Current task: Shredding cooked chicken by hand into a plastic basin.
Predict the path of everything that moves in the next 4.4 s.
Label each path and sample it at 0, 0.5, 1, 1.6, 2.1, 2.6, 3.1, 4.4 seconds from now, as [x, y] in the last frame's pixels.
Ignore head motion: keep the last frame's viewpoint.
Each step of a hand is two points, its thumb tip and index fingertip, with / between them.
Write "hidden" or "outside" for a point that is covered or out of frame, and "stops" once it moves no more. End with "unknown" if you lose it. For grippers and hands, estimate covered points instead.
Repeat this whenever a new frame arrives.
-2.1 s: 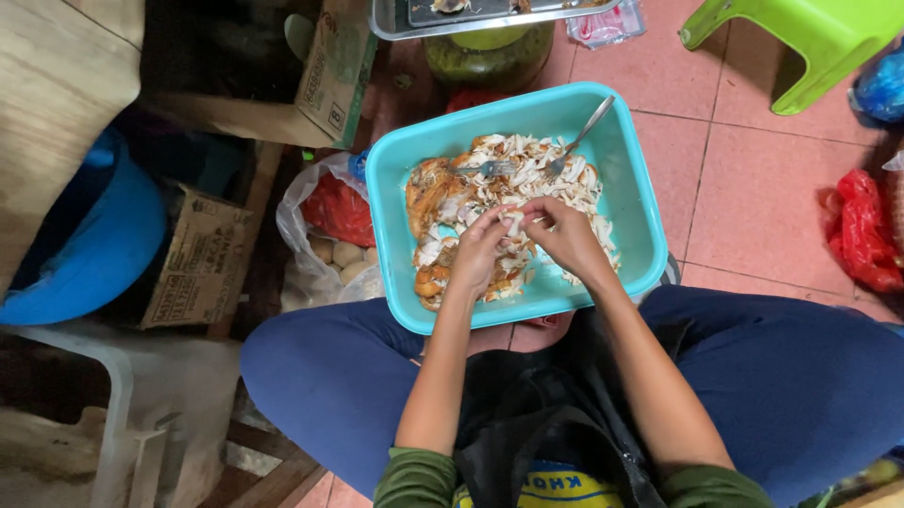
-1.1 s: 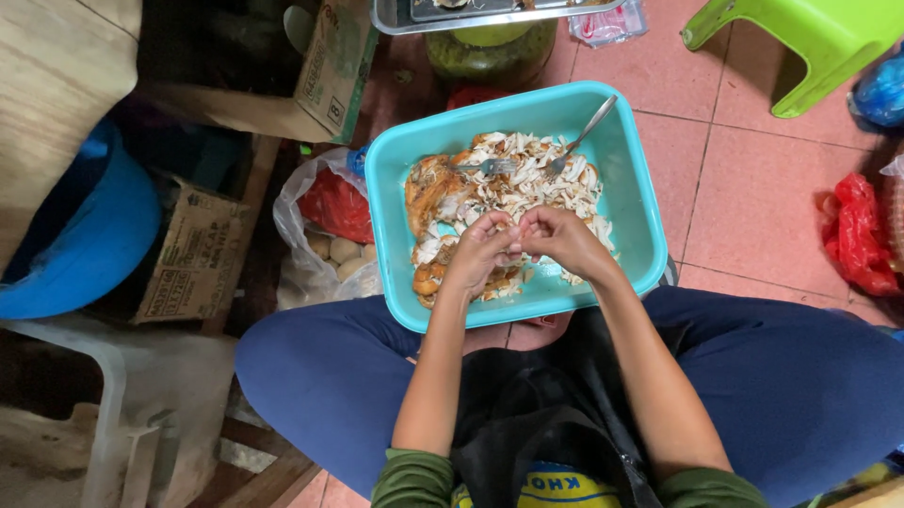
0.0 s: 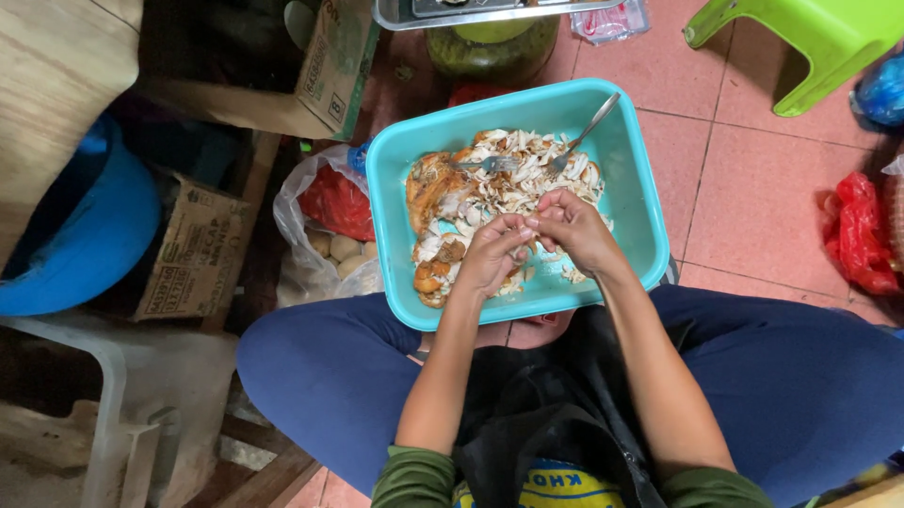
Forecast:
small white chicken piece: [530, 229] [528, 238] [529, 222] [508, 217] [532, 216] [520, 223] hidden hidden
left hand: [531, 229]/[526, 227] [548, 262]/[542, 230] [528, 234]/[525, 200] [509, 213]/[508, 200] [531, 223]/[523, 210] [529, 235]/[527, 208] [491, 201]/[486, 185] [548, 246]/[544, 230]
right hand: [533, 222]/[541, 207] [601, 218]/[596, 188] [539, 242]/[538, 179] [577, 220]/[579, 179] [537, 236]/[533, 186] [592, 195]/[588, 183] [640, 204]/[661, 208] [571, 229]/[566, 219]

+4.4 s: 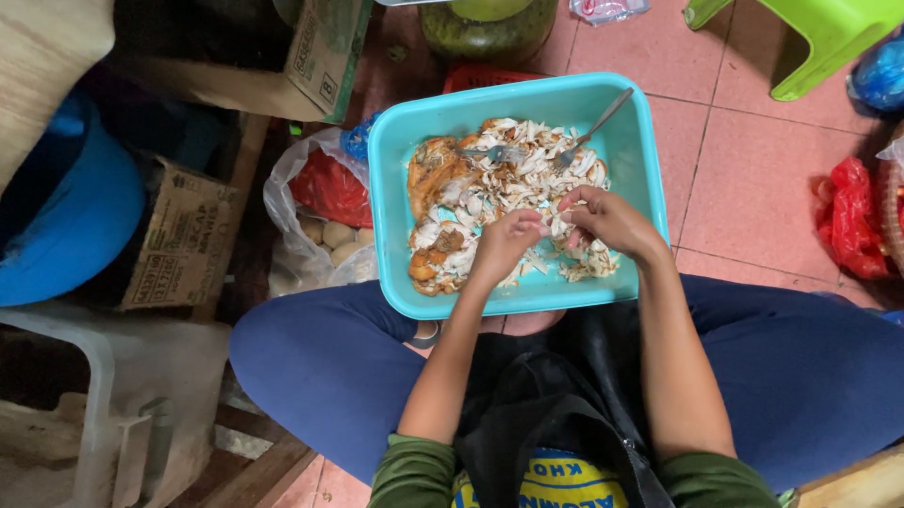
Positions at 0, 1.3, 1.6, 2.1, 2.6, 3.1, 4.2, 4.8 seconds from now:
small white chicken piece: hidden hidden hidden [486, 209] [503, 211] [503, 208] [504, 215] [526, 207]
left hand: [546, 235]/[542, 218] [449, 194]/[453, 180] [449, 192]/[453, 178] [440, 193]/[445, 180] [501, 226]/[495, 213] [506, 222]/[503, 209] [521, 230]/[515, 214] [522, 215]/[516, 203]
right hand: [569, 218]/[564, 207] [535, 237]/[527, 230] [602, 213]/[603, 208] [483, 224]/[490, 221] [517, 224]/[516, 216] [514, 222]/[516, 211] [595, 195]/[592, 188] [531, 215]/[529, 199]

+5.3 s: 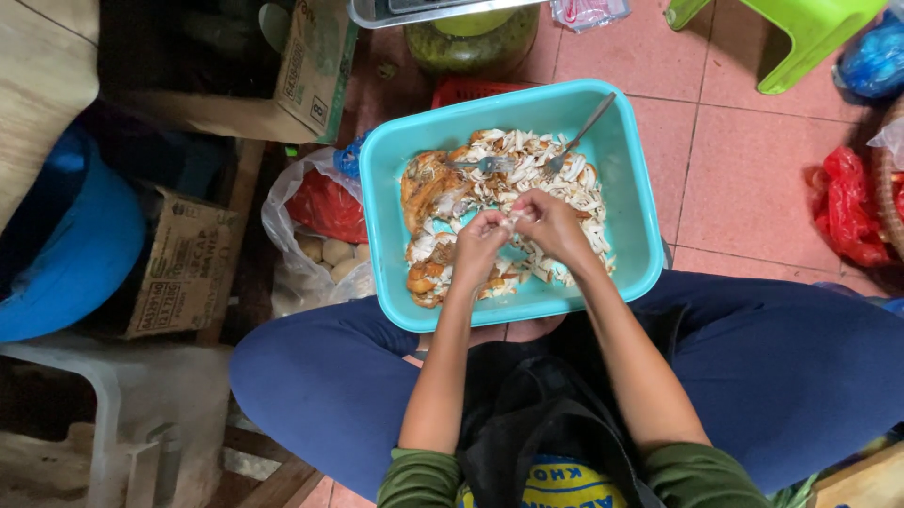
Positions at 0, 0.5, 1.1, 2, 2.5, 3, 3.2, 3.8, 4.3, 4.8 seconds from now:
small white chicken piece: hidden hidden hidden [483, 215] [486, 218] [519, 220] [517, 217] hidden hidden hidden
small brown chicken scrap: hidden hidden hidden hidden [574, 219] [574, 219] [566, 220] [544, 225] [523, 230] [526, 232]
left hand: [510, 229]/[508, 220] [545, 266]/[568, 252] [513, 239]/[525, 226] [485, 221]/[480, 212] [487, 231]/[482, 219] [510, 225]/[515, 211] [510, 221]/[515, 204] [511, 228]/[510, 213] [527, 238]/[522, 225] [529, 235]/[523, 228]
right hand: [513, 230]/[513, 211] [583, 178]/[580, 165] [570, 195]/[569, 191] [565, 205]/[568, 191] [493, 235]/[493, 223] [588, 193]/[597, 171] [573, 223]/[572, 217] [551, 235]/[551, 234] [527, 252]/[530, 234] [529, 250]/[530, 238]

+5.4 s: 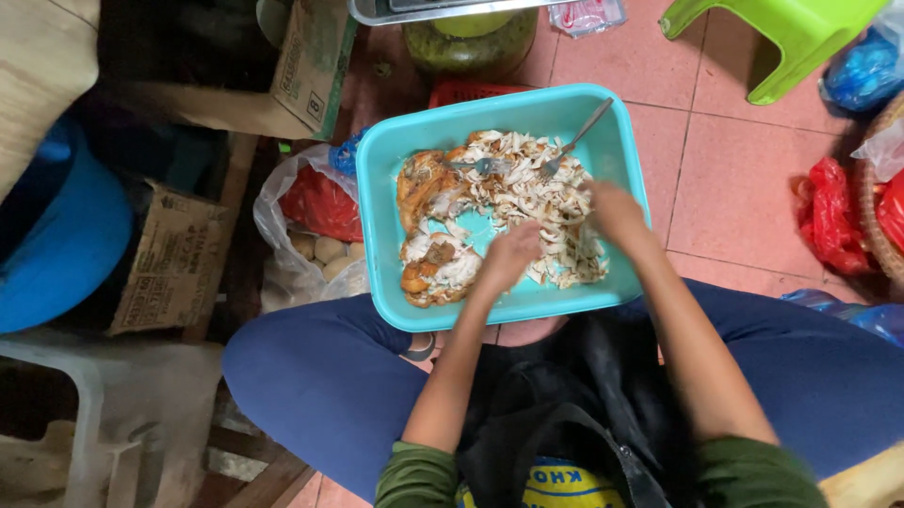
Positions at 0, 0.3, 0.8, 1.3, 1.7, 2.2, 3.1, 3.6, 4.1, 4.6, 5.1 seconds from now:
strip of browned chicken skin: hidden hidden hidden hidden hidden hidden [504, 208] [488, 213] [448, 208] [484, 217] hidden
left hand: [542, 254]/[539, 225] [495, 229]/[491, 206] [473, 211]/[468, 197] [467, 211]/[462, 199] [462, 216]/[457, 205] [454, 235]/[448, 225] [505, 228]/[486, 211] [497, 221]/[487, 214] [469, 215]/[462, 209] [488, 230]/[487, 225] [451, 272]/[444, 267]
right hand: [594, 219]/[581, 190] [596, 231]/[595, 238] [484, 272]/[484, 252] [494, 236]/[492, 221] [499, 239]/[497, 232] [494, 237]/[490, 233] [520, 214]/[521, 193] [521, 202]/[521, 198] [587, 193]/[587, 181] [489, 226]/[480, 207] [518, 243]/[510, 248]

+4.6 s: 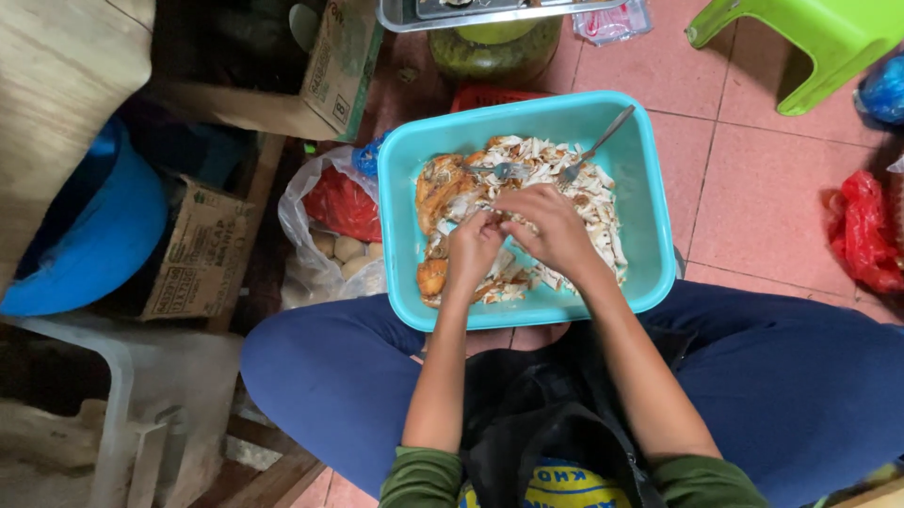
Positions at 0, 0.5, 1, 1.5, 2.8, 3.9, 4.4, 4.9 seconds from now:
large white chicken breast chunk: [500, 264] [500, 264] [475, 251] [490, 251] [544, 245] [492, 189] [499, 192] [498, 196]
left hand: [500, 230]/[500, 225] [463, 271]/[456, 266] [459, 234]/[466, 221] [488, 245]/[499, 239] [473, 239]/[476, 232] [491, 212]/[485, 200] [501, 218]/[477, 192] [496, 218]/[483, 201]
right hand: [502, 224]/[493, 205] [531, 246]/[523, 250] [514, 250]/[511, 252] [502, 263]/[501, 253] [556, 245]/[554, 235] [503, 229]/[509, 202] [521, 211]/[517, 199] [523, 212]/[517, 203]

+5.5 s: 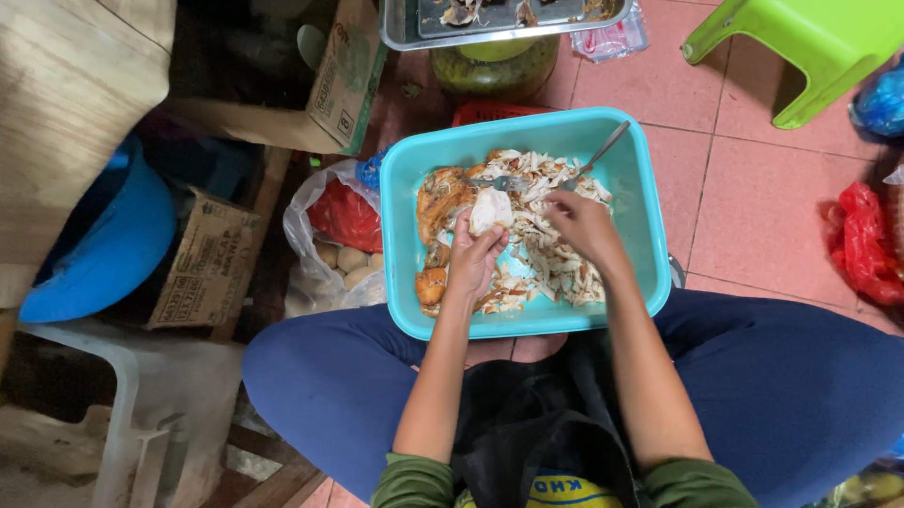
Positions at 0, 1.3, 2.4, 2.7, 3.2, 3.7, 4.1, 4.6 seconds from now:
large white chicken breast chunk: [490, 213] [490, 214] [489, 214] [491, 216] [492, 221] [511, 225] [513, 222] [501, 213]
left hand: [499, 228]/[482, 207] [498, 228]/[486, 213] [516, 236]/[489, 212] [519, 236]/[487, 214] [519, 235]/[490, 217] [526, 245]/[503, 215] [502, 220]/[500, 221] [495, 223]/[485, 218]
right hand: [549, 213]/[545, 200] [546, 214]/[543, 207] [530, 205]/[524, 208] [517, 220]/[520, 207] [518, 231]/[522, 218] [584, 223]/[586, 211] [568, 216]/[562, 207] [513, 232]/[519, 215]

